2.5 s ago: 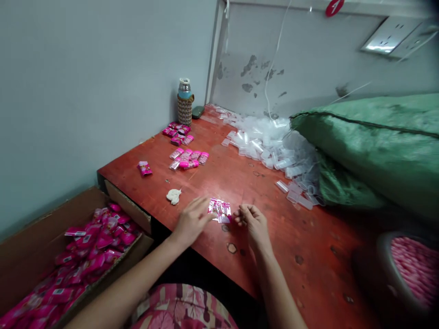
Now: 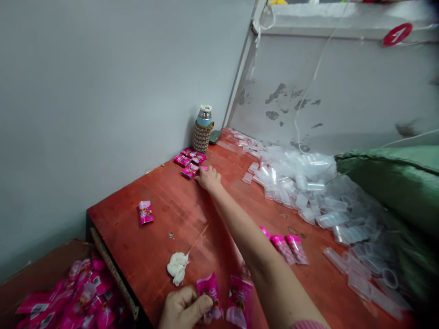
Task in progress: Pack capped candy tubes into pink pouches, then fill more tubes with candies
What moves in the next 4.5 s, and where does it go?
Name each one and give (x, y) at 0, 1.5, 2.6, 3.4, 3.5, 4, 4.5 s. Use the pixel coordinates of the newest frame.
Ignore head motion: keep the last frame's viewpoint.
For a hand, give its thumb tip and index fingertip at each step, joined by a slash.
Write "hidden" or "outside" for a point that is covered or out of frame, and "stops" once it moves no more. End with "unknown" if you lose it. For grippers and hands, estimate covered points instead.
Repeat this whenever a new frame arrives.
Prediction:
pink candy pouch: (209, 297) (253, 322) (283, 327) outside hidden hidden hidden
pink candy pouch: hidden hidden hidden outside outside (250, 318) (246, 313)
left hand: (209, 294)/(207, 312) (252, 312)/(251, 315) outside outside outside/(204, 322) (246, 321)/(255, 317) (245, 314)/(244, 299)
right hand: (198, 176)/(202, 171) outside outside outside outside outside outside

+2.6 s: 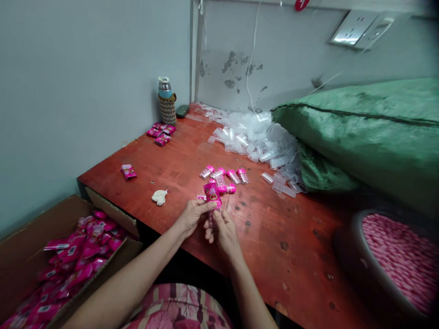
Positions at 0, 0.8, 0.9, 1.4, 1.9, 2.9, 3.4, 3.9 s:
pink candy pouch: (212, 191) (119, 207) hidden hidden hidden hidden hidden hidden
pink candy pouch: hidden (202, 205) (202, 205) (205, 206) (205, 207) (201, 208) (192, 196) (199, 194)
pink-capped candy tube: hidden hidden hidden hidden hidden hidden (222, 184) (211, 209)
left hand: (216, 204)/(216, 212) (145, 211)/(157, 204) (170, 211)/(172, 201) (203, 208)/(208, 205) (204, 207)/(204, 203) (202, 207)/(202, 214) (190, 194)/(190, 196) (195, 194)/(196, 195)
right hand: (215, 212)/(212, 216) (220, 210)/(220, 213) (227, 208)/(227, 212) (217, 209)/(216, 211) (218, 207)/(217, 207) (223, 184)/(213, 178) (226, 190)/(225, 189) (214, 216)/(215, 216)

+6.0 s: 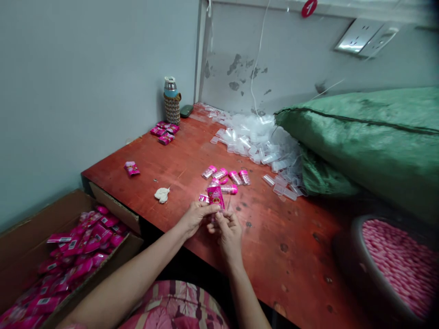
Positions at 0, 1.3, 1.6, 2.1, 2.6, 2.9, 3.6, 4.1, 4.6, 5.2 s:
pink candy pouch: (204, 199) (208, 204) (208, 208) (200, 204) (196, 194) (195, 192) (198, 187) (200, 189) (203, 189) (202, 193)
pink-capped candy tube: (229, 189) (229, 189) (229, 189) (222, 188) (227, 190) (213, 204) (207, 204) (207, 206) (208, 205) (205, 209)
left hand: (218, 206)/(217, 213) (205, 211)/(208, 204) (208, 211)/(209, 209) (200, 203)/(198, 206) (195, 192)/(195, 193) (194, 190)/(194, 191) (203, 192)/(203, 196) (208, 196)/(206, 202) (210, 198)/(209, 205) (208, 202)/(209, 211)
right hand: (219, 213)/(220, 215) (217, 206)/(219, 202) (213, 206)/(215, 200) (221, 189)/(219, 188) (227, 193)/(231, 199) (216, 209)/(217, 212) (206, 212)/(209, 215) (207, 213)/(209, 215) (209, 211)/(210, 214) (210, 214)/(212, 208)

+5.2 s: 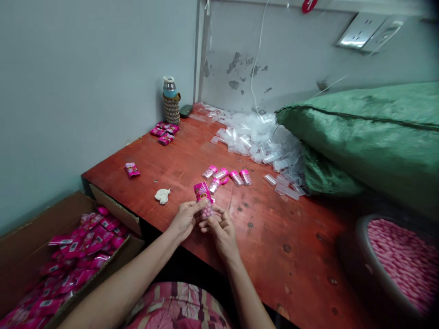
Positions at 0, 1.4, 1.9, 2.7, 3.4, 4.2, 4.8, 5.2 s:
pink candy pouch: hidden (209, 207) (204, 205) (200, 195) (203, 194) (210, 191) (212, 194) (214, 197)
pink-capped candy tube: (236, 178) (236, 178) (236, 176) (222, 208) (216, 212) (218, 208) (217, 207) (217, 211)
left hand: (208, 203)/(210, 212) (208, 211)/(209, 199) (205, 204)/(204, 208) (199, 191)/(199, 193) (201, 191)/(201, 192) (216, 201)/(216, 205) (219, 204)/(219, 208) (217, 207)/(218, 213)
right hand: (211, 215)/(213, 210) (218, 203)/(222, 198) (235, 179)/(235, 180) (223, 212)/(221, 219) (215, 217)/(212, 220) stops

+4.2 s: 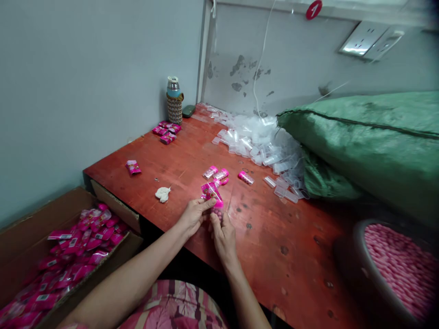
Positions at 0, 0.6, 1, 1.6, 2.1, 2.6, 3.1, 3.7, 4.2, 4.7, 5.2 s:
pink candy pouch: (210, 190) (212, 193) (214, 196) (161, 200) hidden hidden hidden hidden hidden hidden hidden
pink candy pouch: (206, 203) (206, 203) (206, 203) (206, 203) (205, 204) (210, 205) (207, 202) (199, 194) (206, 195) (212, 193) (215, 195)
pink-capped candy tube: (246, 177) (246, 177) (246, 177) (246, 177) (246, 177) (246, 177) (244, 175) (226, 206) (217, 213) (217, 210) (219, 210)
left hand: (216, 201)/(216, 204) (218, 203)/(219, 208) (217, 206)/(218, 212) (169, 212)/(176, 209) (206, 207)/(209, 202) (207, 206)/(208, 196) (205, 204)/(205, 206) (199, 194)/(199, 196) (209, 195)/(206, 200) (217, 202)/(215, 201) (220, 204)/(219, 210)
right hand: (214, 215)/(213, 220) (215, 214)/(213, 219) (215, 216)/(212, 218) (213, 216)/(214, 220) (219, 213)/(218, 220) (217, 200)/(222, 195) (240, 178)/(239, 177) (227, 208)/(226, 208) (214, 217)/(216, 216) stops

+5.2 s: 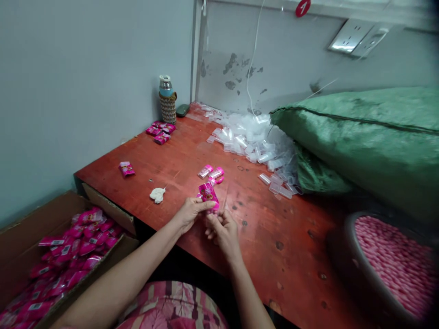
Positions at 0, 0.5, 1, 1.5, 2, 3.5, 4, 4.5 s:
pink candy pouch: (198, 201) (198, 201) (198, 201) (198, 201) (201, 203) (173, 196) stops
left hand: (215, 203)/(214, 209) (213, 204)/(213, 210) (211, 211)/(213, 217) (185, 210)/(185, 197) (200, 207)/(204, 201) (185, 197)/(183, 203) stops
right hand: (210, 214)/(212, 216) (213, 213)/(215, 211) (209, 214)/(214, 212) (217, 206)/(216, 210) (212, 204)/(214, 201) (210, 190)/(212, 179) (210, 187)/(212, 189) (216, 188)/(218, 181)

